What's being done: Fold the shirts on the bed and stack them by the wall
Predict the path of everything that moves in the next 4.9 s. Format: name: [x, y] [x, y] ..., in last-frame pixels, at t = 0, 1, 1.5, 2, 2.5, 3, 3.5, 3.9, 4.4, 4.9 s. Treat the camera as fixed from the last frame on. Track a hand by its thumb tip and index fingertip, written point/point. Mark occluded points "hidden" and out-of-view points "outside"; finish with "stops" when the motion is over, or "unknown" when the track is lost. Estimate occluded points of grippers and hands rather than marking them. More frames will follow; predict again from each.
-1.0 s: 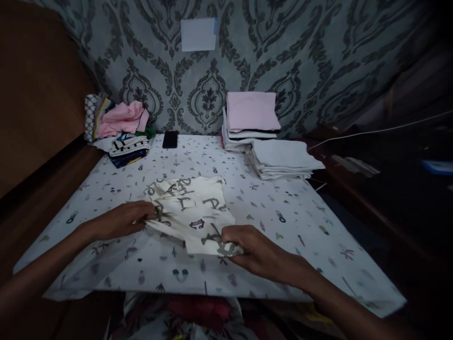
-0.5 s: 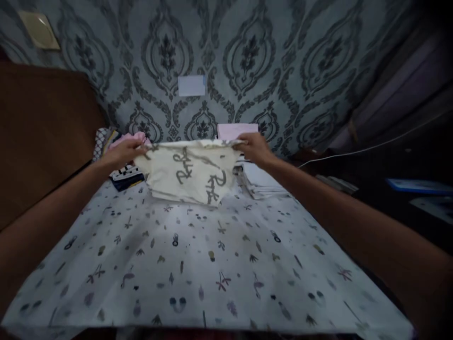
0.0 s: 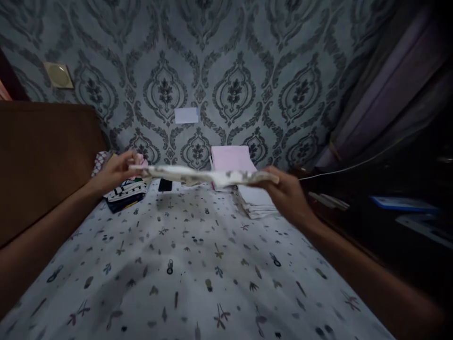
cream T-shirt with dark lettering: [202, 178] [194, 254] [190, 255] [182, 240] [182, 244] [183, 241] [186, 244] [183, 246] [182, 240] [188, 240]
left hand: [146, 172]/[136, 170] [174, 209]/[171, 201] [183, 237]/[186, 220] [138, 305]/[144, 302] outside/[216, 308] [190, 291]/[208, 290] [171, 257]/[178, 239] [131, 261]/[125, 260] [135, 273]/[130, 271] [176, 258]/[177, 236]
right hand: [253, 178]/[254, 185] [198, 206]/[198, 199] [191, 221]/[191, 210] [188, 316]/[174, 309] [230, 311]/[242, 322] [237, 292]/[242, 303] [185, 274]/[184, 252] [188, 286]/[182, 265] [146, 320]/[145, 273] [173, 258]/[168, 244]

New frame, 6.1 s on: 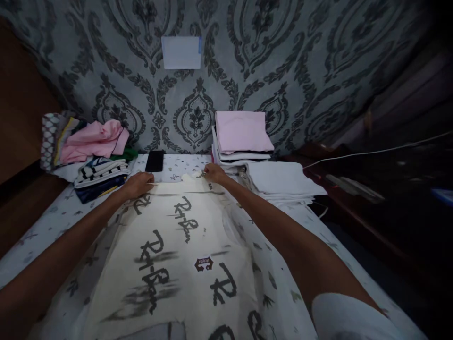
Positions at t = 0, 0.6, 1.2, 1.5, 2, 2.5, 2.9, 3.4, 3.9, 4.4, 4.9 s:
cream T-shirt with dark lettering: [178, 253] [180, 266] [181, 271] [181, 264] [179, 267] [179, 271] [178, 259] [172, 240] [180, 238] [170, 234] [179, 230]
left hand: [150, 185]/[151, 185] [136, 225]/[144, 226] [162, 211]/[165, 211] [153, 212]/[151, 196] [147, 238]/[152, 216] [102, 335]/[126, 315] [120, 283]/[115, 279] [126, 249]/[123, 232] [169, 245]/[172, 220] [131, 249]/[130, 223] [171, 222]/[165, 202]
right hand: [202, 174]/[203, 171] [233, 231]/[223, 230] [206, 211]/[202, 210] [198, 213]/[200, 197] [206, 251]/[195, 232] outside [243, 283]/[246, 283] [234, 243]/[230, 225] [199, 238]/[195, 218] [194, 238]/[196, 214] [196, 215]/[202, 200]

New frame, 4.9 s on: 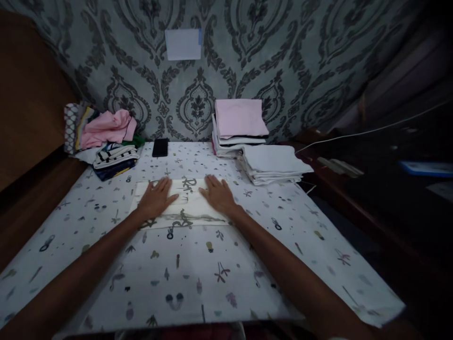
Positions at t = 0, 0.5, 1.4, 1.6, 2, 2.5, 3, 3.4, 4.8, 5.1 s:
cream T-shirt with dark lettering: [185, 202] [176, 202] [200, 201] [206, 202] [206, 202] [205, 201] [204, 200] [206, 202] [225, 203] [224, 197]
left hand: [179, 195]/[173, 181] [140, 186]/[137, 180] [169, 169]/[170, 157] [192, 175]/[189, 171] [191, 176]/[189, 176] [185, 203]/[190, 196] [180, 179]/[177, 181] [175, 177]/[175, 178] [224, 193]/[223, 190] [236, 212]/[231, 193]
right hand: [200, 189]/[204, 179] [190, 194]/[192, 185] [172, 213]/[169, 209] [188, 218]/[185, 209] [195, 218]/[190, 211] [182, 187]/[179, 181] [182, 191]/[181, 181] [181, 192]/[180, 183] unknown

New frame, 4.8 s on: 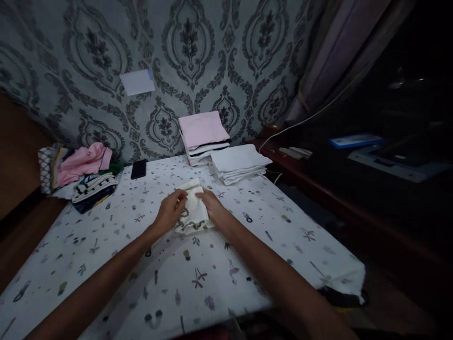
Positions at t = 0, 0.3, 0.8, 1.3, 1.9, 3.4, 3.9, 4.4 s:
cream T-shirt with dark lettering: [193, 208] [197, 202] [193, 206] [197, 207] [199, 200] [237, 151] [237, 149] [217, 157]
stack of folded white clothes: [239, 163] [239, 163] [239, 163] [239, 163] [239, 163] [240, 173] [242, 171] [220, 178]
left hand: [189, 199]/[190, 197] [205, 214]/[202, 198] [211, 237]/[211, 215] [194, 233]/[198, 217] [186, 203]/[180, 206] [220, 156]/[218, 162] [227, 155]/[226, 154] unknown

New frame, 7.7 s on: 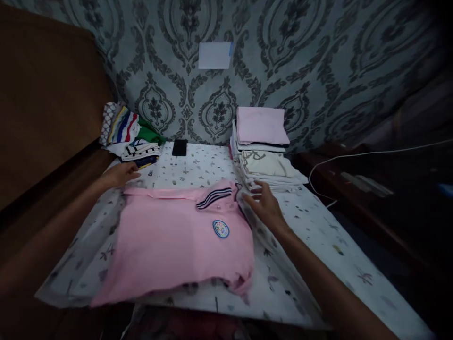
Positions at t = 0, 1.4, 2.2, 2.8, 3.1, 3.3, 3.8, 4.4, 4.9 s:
pink polo shirt: [180, 238] [169, 215] [174, 218] [178, 214] [175, 205] [179, 202] [179, 206] [178, 211] [180, 213]
left hand: [144, 174]/[138, 174] [205, 191]/[207, 193] [155, 189]/[162, 183] [146, 166]/[148, 163] [152, 206]/[148, 210] unknown

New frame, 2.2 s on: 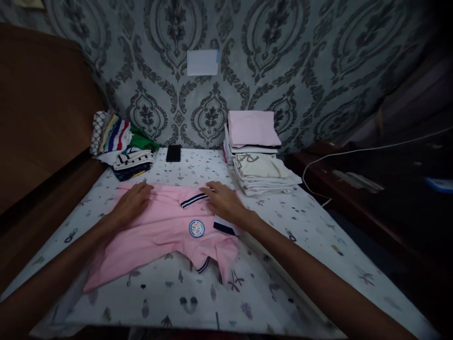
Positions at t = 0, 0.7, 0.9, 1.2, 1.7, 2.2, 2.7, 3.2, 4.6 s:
pink polo shirt: [168, 229] [173, 223] [169, 215] [172, 211] [173, 215] [172, 221] [175, 222] [169, 232] [171, 238]
left hand: [148, 198]/[155, 191] [138, 174]/[141, 172] [144, 217]/[140, 222] unknown
right hand: [212, 200]/[203, 193] [205, 162]/[204, 158] [214, 205]/[211, 200] [226, 274]/[209, 259] [227, 285]/[209, 257] [230, 273]/[214, 261] [223, 286]/[209, 283] [237, 299]/[222, 291] [202, 172]/[205, 171]

